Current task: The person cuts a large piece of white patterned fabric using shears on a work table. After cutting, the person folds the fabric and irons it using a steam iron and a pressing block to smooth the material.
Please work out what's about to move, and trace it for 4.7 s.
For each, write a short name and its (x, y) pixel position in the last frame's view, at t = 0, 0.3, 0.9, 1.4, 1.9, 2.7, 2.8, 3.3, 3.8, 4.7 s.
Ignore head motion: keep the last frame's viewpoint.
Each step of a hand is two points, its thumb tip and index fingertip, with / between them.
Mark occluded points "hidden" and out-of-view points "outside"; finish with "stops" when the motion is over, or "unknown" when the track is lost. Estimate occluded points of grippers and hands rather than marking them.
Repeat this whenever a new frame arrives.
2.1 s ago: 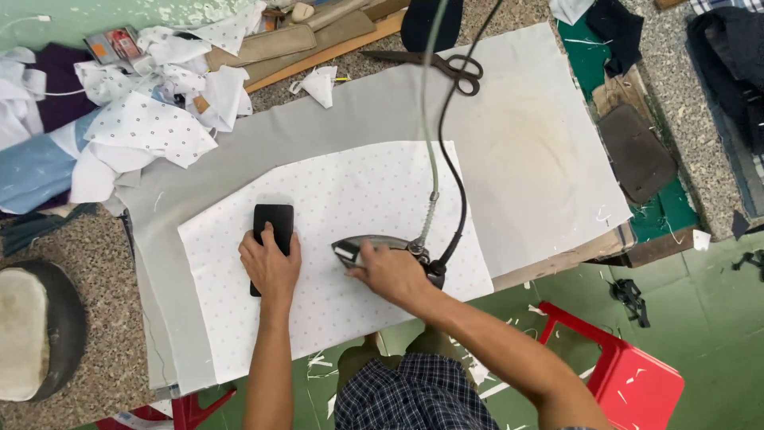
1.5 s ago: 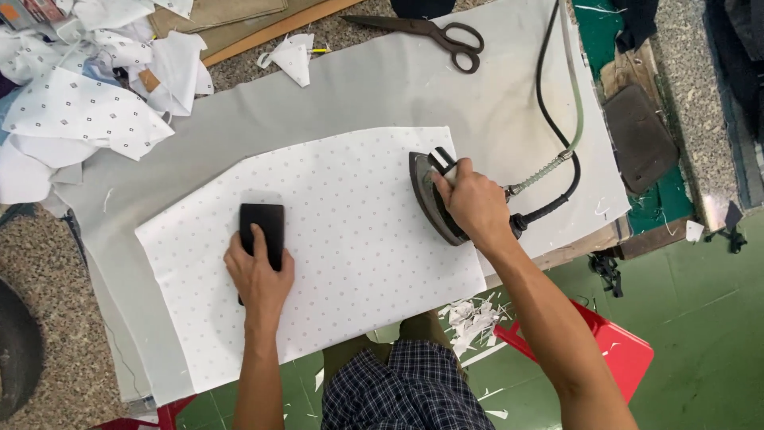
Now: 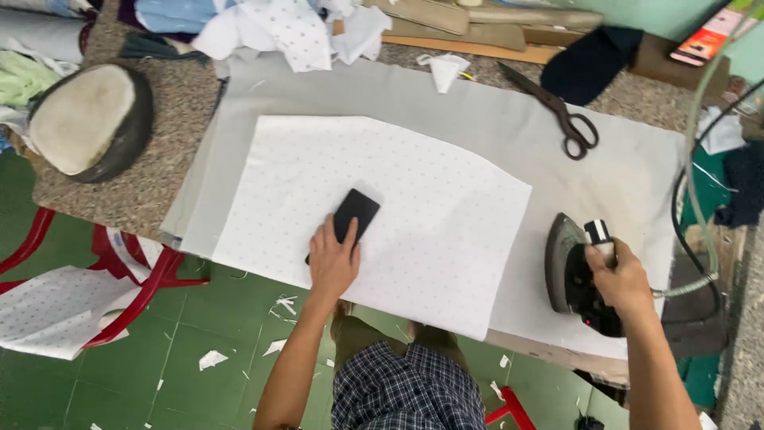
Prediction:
steam iron: (583, 275) (433, 245) (249, 160) (232, 130) (321, 191) (568, 271) (570, 267) (579, 269) stops
black rectangular pressing block: (345, 226) (195, 217) (225, 229) (212, 216) (234, 214) (441, 275) (430, 262) (228, 187) (193, 169) (181, 164)
white patterned fabric panel: (372, 221) (372, 221) (372, 221) (372, 221) (372, 221) (372, 221) (372, 221) (373, 218) (378, 221) (373, 241)
left hand: (358, 244)/(353, 217) (223, 223)/(204, 203) (236, 252)/(252, 234) (240, 242)/(243, 217) (253, 237)/(260, 211) (438, 295)/(450, 270) (425, 284)/(439, 259) (244, 201)/(234, 176) (213, 179)/(199, 155) (303, 252)/(295, 220)
right hand: (592, 250)/(599, 250) (423, 236)/(448, 223) (216, 174)/(237, 152) (196, 133)/(222, 115) (299, 166)/(321, 173) (597, 233)/(615, 251) (587, 251)/(611, 251) (458, 256)/(488, 241) (414, 256)/(436, 233) (400, 294)/(419, 270)

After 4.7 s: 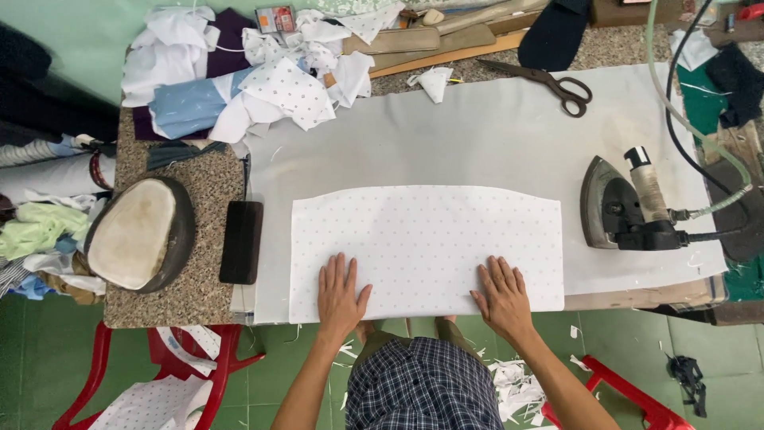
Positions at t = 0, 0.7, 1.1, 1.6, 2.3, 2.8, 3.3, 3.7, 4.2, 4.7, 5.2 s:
steam iron: (628, 208) (632, 207) (626, 210) (488, 247) (318, 201) (446, 210) (585, 224) (659, 219) (675, 190) (637, 212) (637, 212)
black rectangular pressing block: (241, 242) (289, 244) (504, 275) (323, 273) (291, 290) (344, 225) (481, 216) (559, 179) (564, 148) stops
white patterned fabric panel: (427, 253) (424, 251) (424, 251) (424, 251) (424, 251) (424, 251) (424, 251) (424, 251) (428, 252) (412, 260) (207, 352)
left hand: (370, 285)/(353, 258) (301, 253)/(278, 236) (507, 297)/(515, 269) (340, 277)/(320, 265) (315, 296)/(298, 282) (353, 243)/(359, 215) (475, 233)/(497, 210) (554, 196)/(577, 174) (502, 212)/(499, 184) (411, 198)/(414, 186) outside
right hand: (472, 293)/(481, 265) (629, 235)/(669, 212) (622, 180)/(639, 177) (465, 252)/(467, 226) (278, 207)/(292, 187) (423, 184)/(447, 190) (586, 192)/(603, 203) (666, 182)/(688, 193) (664, 225)/(710, 191) (477, 324)/(481, 312) (405, 247)/(397, 220)

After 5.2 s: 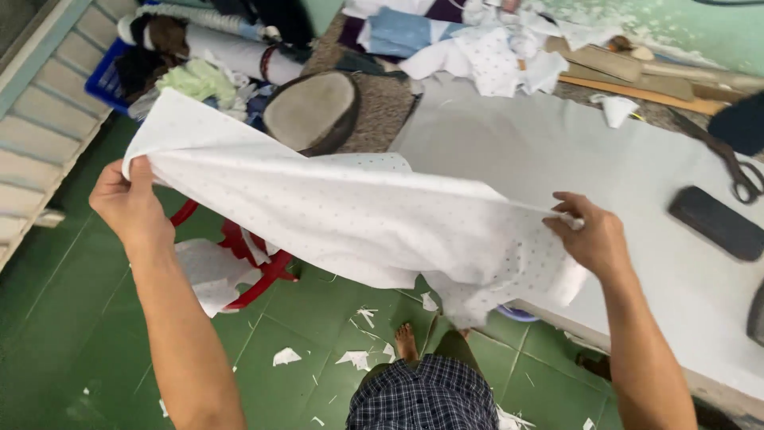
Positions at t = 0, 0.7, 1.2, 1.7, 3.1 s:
black rectangular pressing block: (719, 223) hidden hidden hidden (634, 217)
white patterned fabric panel: (358, 217) (206, 275) (60, 306) (156, 302) hidden
large dark tailor's shears: (722, 150) hidden hidden hidden (668, 151)
left hand: (146, 160)/(146, 164) (31, 382)/(40, 390) outside (73, 427)/outside (624, 239)/(639, 210)
right hand: (550, 224)/(556, 198) (247, 134)/(238, 138) (214, 176)/(194, 187) (191, 210)/(182, 195) (682, 177)/(689, 168)

